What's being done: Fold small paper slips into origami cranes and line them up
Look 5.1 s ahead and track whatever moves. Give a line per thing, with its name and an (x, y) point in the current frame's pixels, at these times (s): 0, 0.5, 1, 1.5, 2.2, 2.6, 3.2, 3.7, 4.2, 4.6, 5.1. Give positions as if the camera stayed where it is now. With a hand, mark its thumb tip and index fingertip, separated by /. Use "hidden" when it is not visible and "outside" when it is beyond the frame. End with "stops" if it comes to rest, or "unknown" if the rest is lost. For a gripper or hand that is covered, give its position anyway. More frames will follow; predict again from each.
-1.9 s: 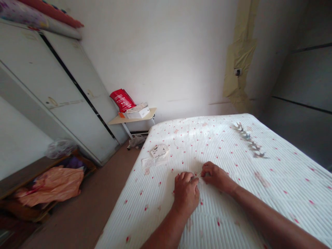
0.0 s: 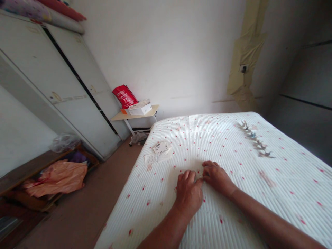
left hand: (199, 187)/(204, 182) (199, 187)/(204, 181) (199, 187)/(204, 182) (207, 186)/(204, 184) (204, 184)/(203, 182) (203, 183)/(205, 182) (201, 183)/(203, 185) (200, 184)/(203, 183) (200, 186)/(204, 185) stops

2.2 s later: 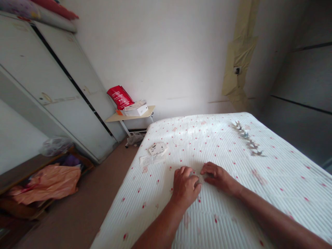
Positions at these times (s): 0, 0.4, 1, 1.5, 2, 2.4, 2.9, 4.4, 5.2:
left hand: (200, 185)/(199, 183) (198, 184)/(200, 182) (197, 184)/(199, 185) (195, 184)/(199, 183) (196, 187)/(199, 185) (196, 188)/(198, 186) (195, 188)/(199, 186) (190, 182)/(196, 179) (195, 176)/(199, 174)

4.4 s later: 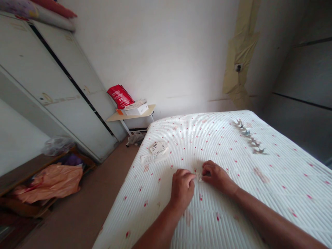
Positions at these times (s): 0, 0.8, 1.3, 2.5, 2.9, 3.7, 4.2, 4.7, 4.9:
left hand: (191, 180)/(198, 177) (197, 174)/(201, 172) (199, 173)/(201, 173) (200, 177)/(202, 176) (199, 178)/(201, 176) (200, 182)/(202, 183) (199, 185)/(203, 183) stops

